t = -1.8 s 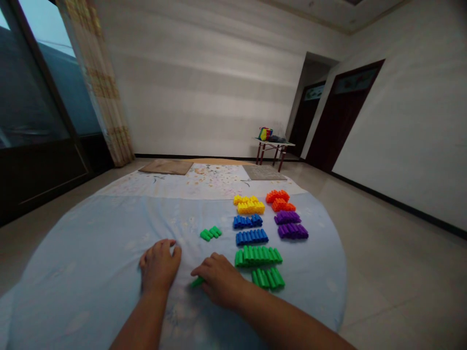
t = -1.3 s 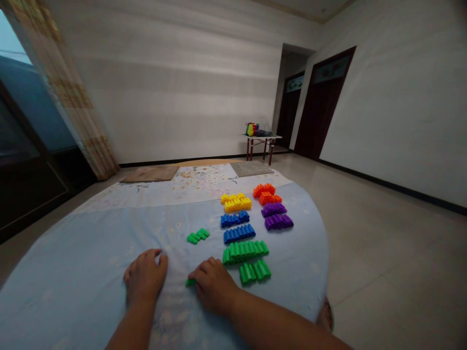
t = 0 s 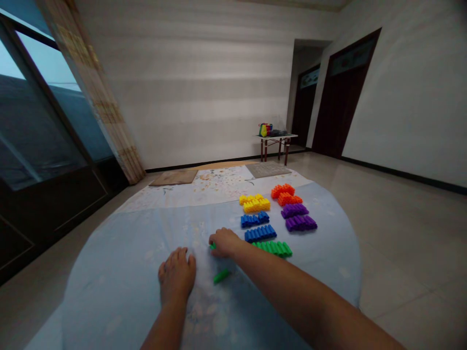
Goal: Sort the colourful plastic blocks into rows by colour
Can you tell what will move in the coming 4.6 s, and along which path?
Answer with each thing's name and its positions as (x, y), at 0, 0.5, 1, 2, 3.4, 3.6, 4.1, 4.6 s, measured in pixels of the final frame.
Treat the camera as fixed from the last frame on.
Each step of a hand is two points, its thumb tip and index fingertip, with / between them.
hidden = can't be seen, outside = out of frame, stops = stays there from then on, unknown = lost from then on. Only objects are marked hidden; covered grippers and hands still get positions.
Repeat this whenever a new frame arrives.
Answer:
green plastic block: (212, 247) (216, 259) (217, 253) (286, 253) (284, 242) (280, 243) hidden hidden
green plastic block: (227, 235) (227, 235) (227, 235) (227, 235) (227, 235) (227, 235) (227, 235) (239, 237)
right hand: (214, 253)/(211, 245) (217, 268)/(211, 255) (219, 262)/(211, 244) (291, 265)/(280, 248) (292, 249)/(276, 234) (286, 252)/(272, 236) (262, 247)/(253, 237) (222, 246)/(222, 239)

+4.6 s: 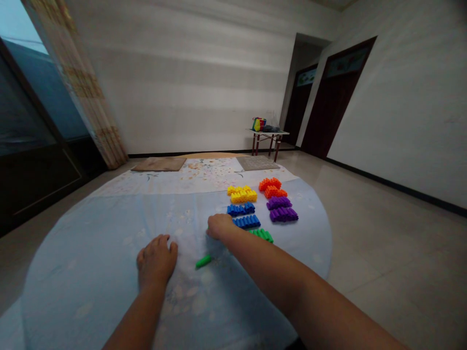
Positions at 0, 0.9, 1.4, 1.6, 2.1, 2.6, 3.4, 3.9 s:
green plastic block: (204, 262) (204, 262) (204, 262) (204, 262) (205, 270) (258, 229) (260, 232) (261, 232)
green plastic block: (224, 228) (246, 229) hidden hidden hidden hidden hidden hidden
right hand: (205, 234)/(205, 227) (252, 237)/(237, 224) (237, 239)/(229, 223) (210, 264)/(201, 254) (206, 279)/(204, 267) (261, 236)/(258, 226) (259, 237)/(257, 229) (272, 263)/(267, 254)

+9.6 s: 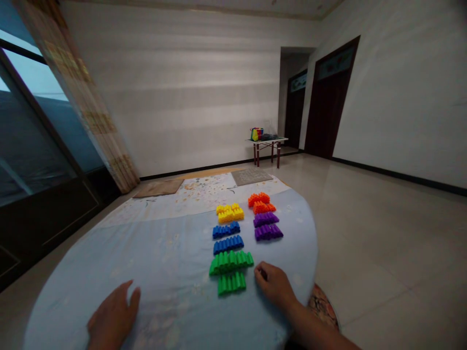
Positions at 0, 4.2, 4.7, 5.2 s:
pile of mixed colourful blocks: hidden (207, 237) (208, 246) (198, 244)
right hand: (258, 273)/(257, 279) (198, 218)/(200, 211) (202, 215)/(211, 208) (217, 212)/(219, 206)

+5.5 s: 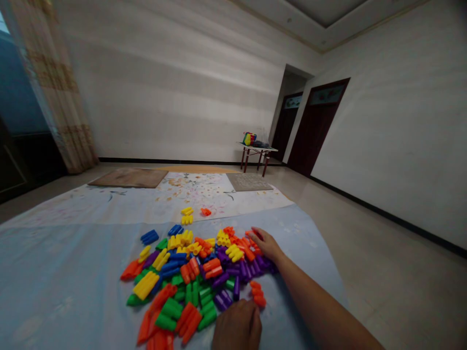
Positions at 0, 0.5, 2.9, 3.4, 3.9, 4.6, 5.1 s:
pile of mixed colourful blocks: (194, 275) (180, 283) (137, 292) (136, 298) (109, 320) (103, 324) (96, 326)
right hand: (250, 234)/(249, 229) (188, 237)/(190, 233) (141, 234)/(153, 229) (195, 234)/(201, 231) (166, 251)/(177, 235) (198, 344)/(192, 278) (162, 349)/(166, 285)

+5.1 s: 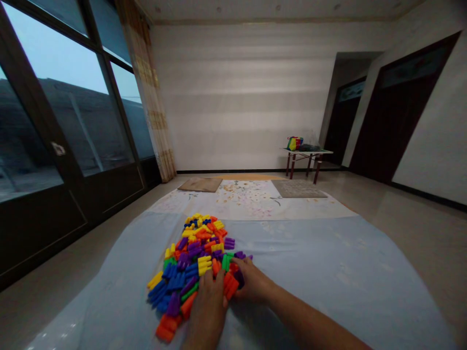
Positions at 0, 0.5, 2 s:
pile of mixed colourful blocks: (193, 272) (198, 262) (199, 254)
left hand: (217, 299)/(224, 271) (197, 243)/(189, 234) (194, 240)/(192, 234)
right hand: (231, 300)/(230, 260) (223, 240)/(225, 227) (201, 252)/(206, 220)

